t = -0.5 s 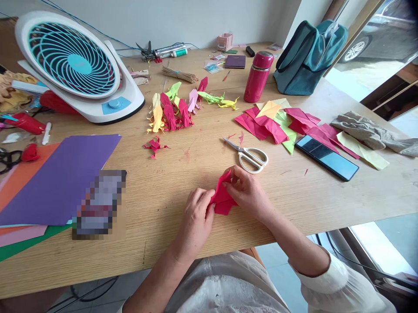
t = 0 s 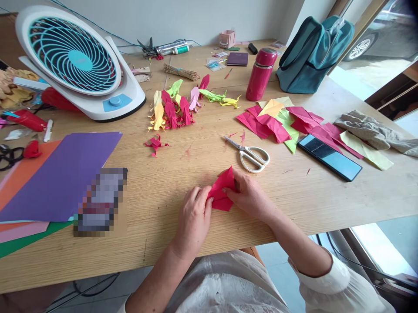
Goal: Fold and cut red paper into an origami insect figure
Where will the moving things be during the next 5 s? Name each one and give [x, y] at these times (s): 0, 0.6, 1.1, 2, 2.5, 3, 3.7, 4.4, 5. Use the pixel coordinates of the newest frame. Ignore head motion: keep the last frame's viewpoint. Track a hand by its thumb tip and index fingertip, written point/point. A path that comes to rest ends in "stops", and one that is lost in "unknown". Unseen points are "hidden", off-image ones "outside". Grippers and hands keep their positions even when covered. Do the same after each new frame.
folded red origami paper: [222, 191] [219, 190] [216, 201] [222, 201] [223, 200] [218, 197] [222, 203] [218, 211] [215, 216]
left hand: [208, 198]/[214, 190] [206, 197]/[206, 199] [206, 186]/[210, 190] [219, 184]/[224, 185] [217, 186]/[224, 187] [218, 183]/[222, 187] [219, 179]/[221, 183] [228, 184]/[235, 184] [227, 184]/[229, 194]
right hand: [228, 190]/[225, 187] [218, 188]/[220, 189] [218, 185]/[220, 185] [229, 183]/[227, 182] [228, 180]/[230, 181] [226, 181]/[227, 183] [227, 179]/[226, 182] stops

